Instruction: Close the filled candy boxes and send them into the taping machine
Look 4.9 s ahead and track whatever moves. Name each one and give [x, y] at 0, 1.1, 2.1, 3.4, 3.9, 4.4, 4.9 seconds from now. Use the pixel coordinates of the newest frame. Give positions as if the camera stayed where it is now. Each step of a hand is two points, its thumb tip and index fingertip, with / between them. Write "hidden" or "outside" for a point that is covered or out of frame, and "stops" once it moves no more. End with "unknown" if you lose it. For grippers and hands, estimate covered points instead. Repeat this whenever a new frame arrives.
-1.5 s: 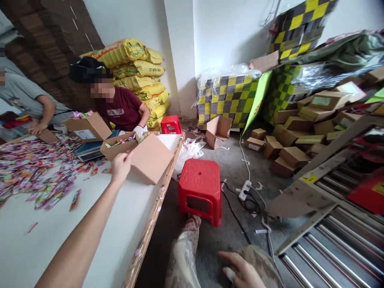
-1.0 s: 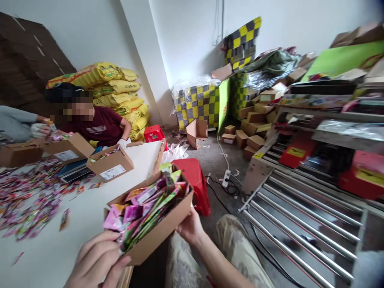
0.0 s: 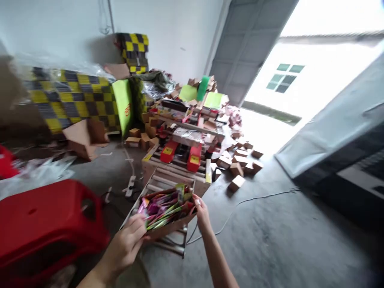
left hand: [146, 231]/[151, 232] [160, 216]/[161, 210] [155, 207]/[149, 195] outside unknown
right hand: [196, 198]/[191, 195] [175, 205]/[174, 203] [170, 197]/[168, 193] unknown

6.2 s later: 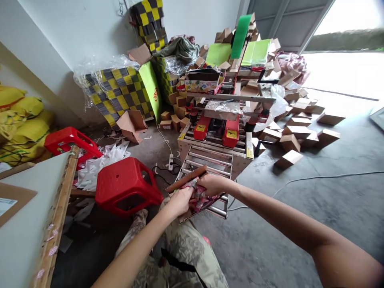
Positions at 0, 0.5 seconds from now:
cardboard box of candy: [193, 192] [198, 199]
left hand: [191, 203]/[194, 197] [188, 198]/[182, 180]

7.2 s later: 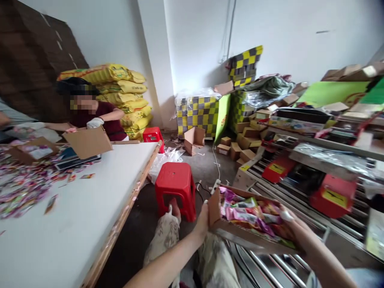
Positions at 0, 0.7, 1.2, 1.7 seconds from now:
cardboard box of candy: [252, 221] [287, 228] [283, 227] [278, 227]

